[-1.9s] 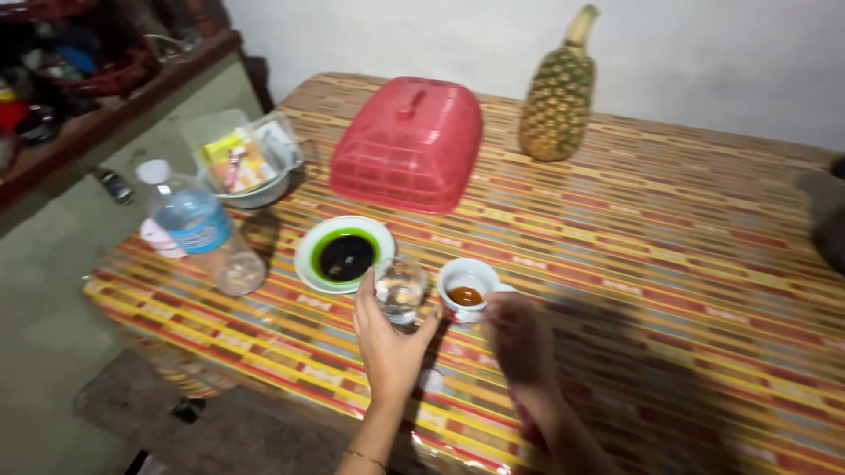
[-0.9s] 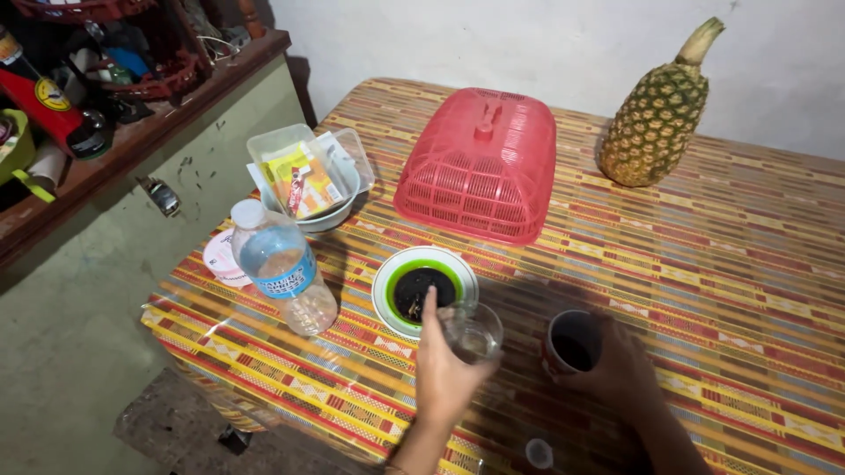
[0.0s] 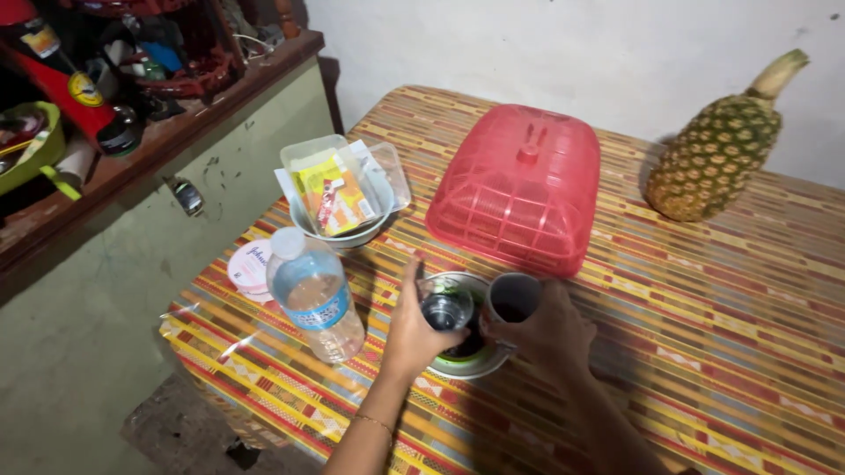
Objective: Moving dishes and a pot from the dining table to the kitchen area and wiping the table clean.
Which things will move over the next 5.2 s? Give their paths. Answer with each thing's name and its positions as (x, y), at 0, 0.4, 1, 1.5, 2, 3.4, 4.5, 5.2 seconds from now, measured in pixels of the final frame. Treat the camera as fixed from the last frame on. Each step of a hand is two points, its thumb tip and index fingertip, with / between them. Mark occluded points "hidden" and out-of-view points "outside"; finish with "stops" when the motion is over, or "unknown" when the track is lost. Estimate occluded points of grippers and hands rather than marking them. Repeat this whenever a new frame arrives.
clear drinking glass: (445, 307) (446, 302) (442, 308) (446, 306) (448, 306) outside hidden hidden
white and red mug: (514, 305) (504, 298) (507, 301) (550, 286) (520, 279) outside hidden hidden
white dish with green sauce saucer: (465, 331) (465, 331) (465, 331) (466, 324) (466, 326) outside hidden hidden
left hand: (475, 333)/(417, 253) (472, 330)/(430, 268) (432, 278)/(424, 272) (435, 283)/(433, 291) (428, 272)/(423, 289) outside unknown
right hand: (479, 334)/(535, 292) (472, 317)/(535, 282) (524, 292)/(533, 323) (556, 298)/(553, 315) (528, 287)/(534, 301) outside unknown

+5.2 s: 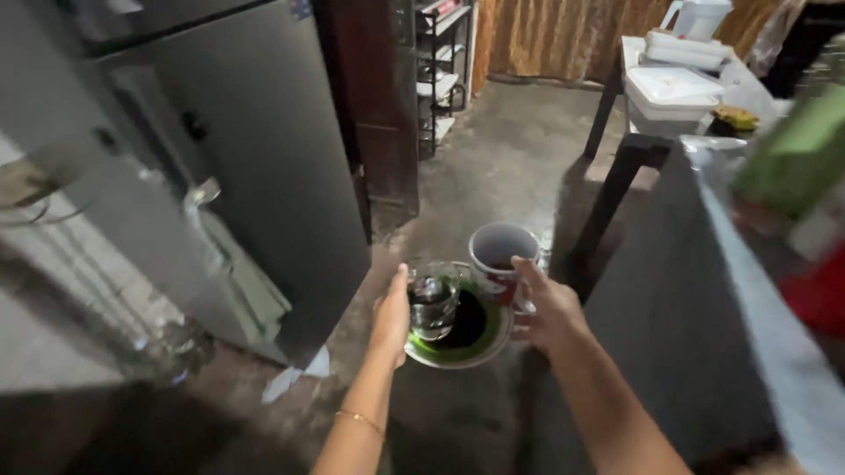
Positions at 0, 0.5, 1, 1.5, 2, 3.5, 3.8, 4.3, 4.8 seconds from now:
clear drinking glass: (430, 303) (484, 167) (509, 114) (522, 78) (510, 58) (545, 17) (549, 15) (566, 19) (580, 24)
white and red mug: (503, 261) (532, 139) (547, 89) (555, 58) (540, 34) outside outside outside (603, 17)
white dish with green sauce saucer: (458, 323) (507, 157) (534, 93) (542, 58) (523, 39) (556, 3) (558, 2) (574, 11) (584, 26)
left hand: (402, 264)/(411, 287) (469, 142)/(480, 164) (496, 93)/(502, 115) (511, 60)/(517, 80) (501, 43)/(508, 56) (539, 5)/(545, 16) outside/(545, 15) (561, 4)/(562, 19) (577, 5)/(574, 23)
right hand: (513, 258)/(524, 278) (538, 137)/(546, 165) (553, 88)/(558, 116) (559, 55)/(565, 82) (545, 38)/(544, 53) outside/(575, 7) outside/(580, 9) outside/(599, 12) (606, 14)/(609, 31)

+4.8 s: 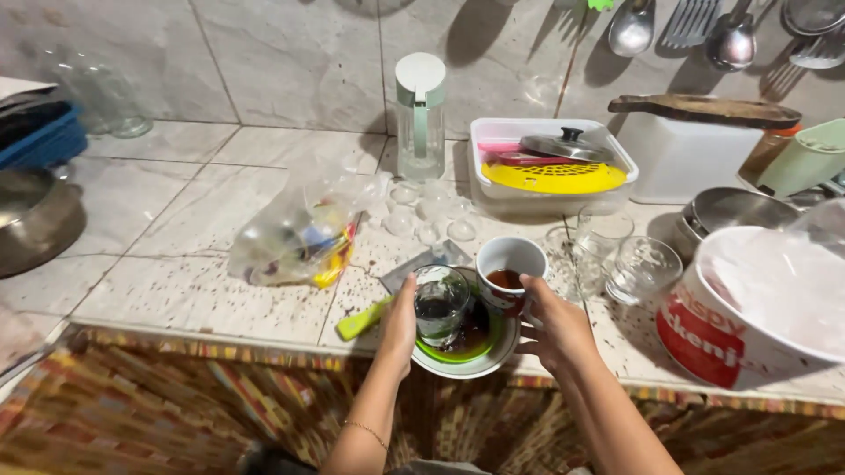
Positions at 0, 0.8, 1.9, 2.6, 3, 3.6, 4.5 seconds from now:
clear drinking glass: (440, 305) (424, 287) (232, 431) (333, 361) (439, 351) hidden hidden
white and red mug: (510, 274) (490, 258) (364, 365) (444, 330) (569, 365) hidden hidden
white dish with green sauce saucer: (465, 330) (450, 305) (285, 439) (495, 380) (495, 380) (495, 380) hidden
left hand: (414, 266)/(412, 288) (399, 255)/(397, 269) (182, 432)/(184, 431) (312, 356)/(302, 364) (374, 337)/(366, 333) outside unknown
right hand: (520, 276)/(528, 295) (500, 266)/(497, 281) (386, 352)/(408, 371) (459, 319)/(487, 337) (504, 285)/(499, 264) outside unknown

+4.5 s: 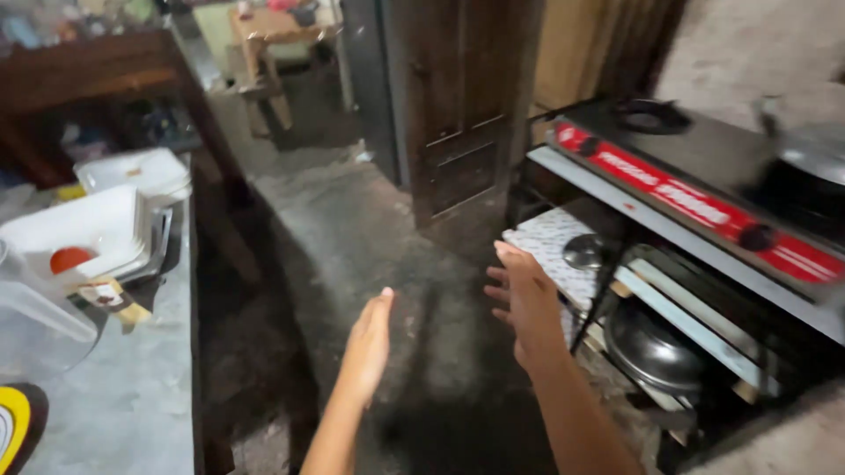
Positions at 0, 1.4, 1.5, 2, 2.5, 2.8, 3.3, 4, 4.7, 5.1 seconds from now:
gray pot with glass lid: (304, 13) (304, 13) (304, 13) (304, 13) (304, 13) (304, 13) (304, 13) (304, 13) (304, 13) outside
left hand: (390, 292)/(398, 293) (293, 122)/(303, 135) (295, 107)/(305, 122) (254, 35)/(266, 56) outside/(206, 11) outside outside outside outside outside
right hand: (509, 253)/(501, 244) (371, 74)/(367, 79) (373, 56)/(371, 61) (330, 12)/(330, 20) outside outside outside outside outside outside

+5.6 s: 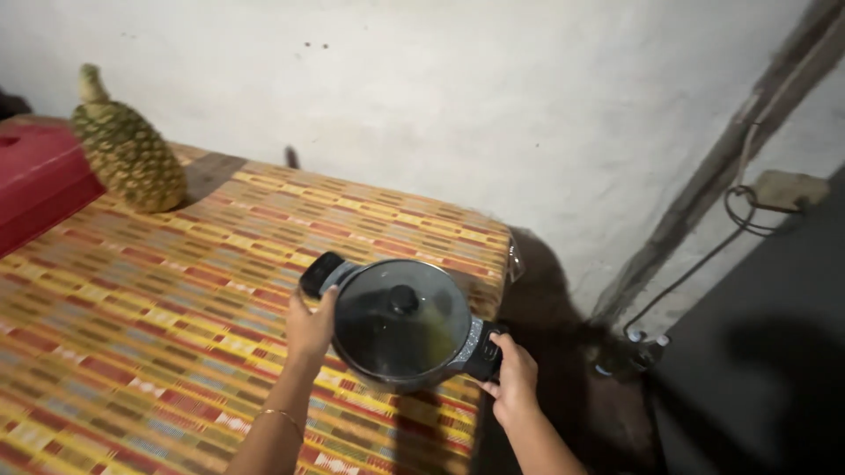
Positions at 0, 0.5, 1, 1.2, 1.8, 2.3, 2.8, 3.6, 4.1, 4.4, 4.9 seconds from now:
gray pot with glass lid: (400, 323) (406, 331) (531, 387) (639, 448) outside hidden hidden hidden outside outside outside
left hand: (333, 287)/(303, 285) (320, 290)/(314, 304) (439, 320)/(433, 318) (555, 353)/(534, 348) outside outside outside outside outside outside outside
right hand: (494, 335)/(493, 339) (504, 324)/(501, 332) (665, 400)/(662, 406) outside outside unknown

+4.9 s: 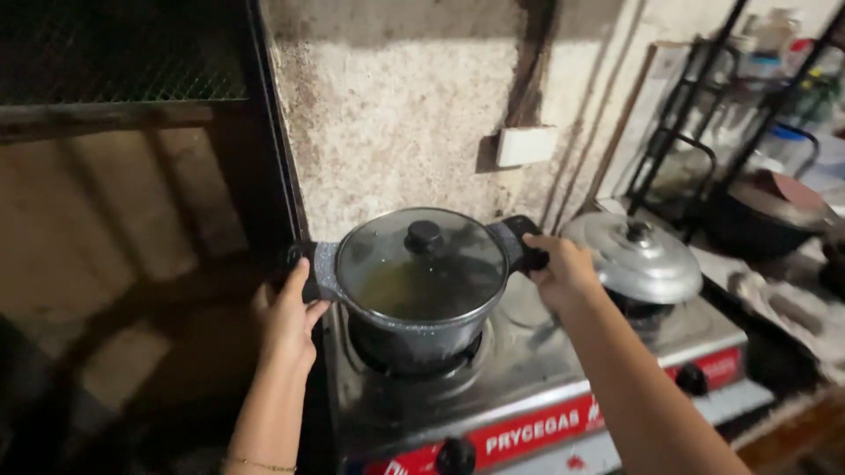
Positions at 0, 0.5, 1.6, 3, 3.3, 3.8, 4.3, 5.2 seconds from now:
gray pot with glass lid: (421, 282) (469, 265) (466, 248) hidden hidden hidden hidden hidden
left hand: (308, 247)/(279, 264) (376, 254)/(346, 267) (379, 242)/(352, 265) unknown
right hand: (517, 230)/(535, 238) (544, 225)/(552, 231) (526, 188)/(546, 193) outside outside unknown

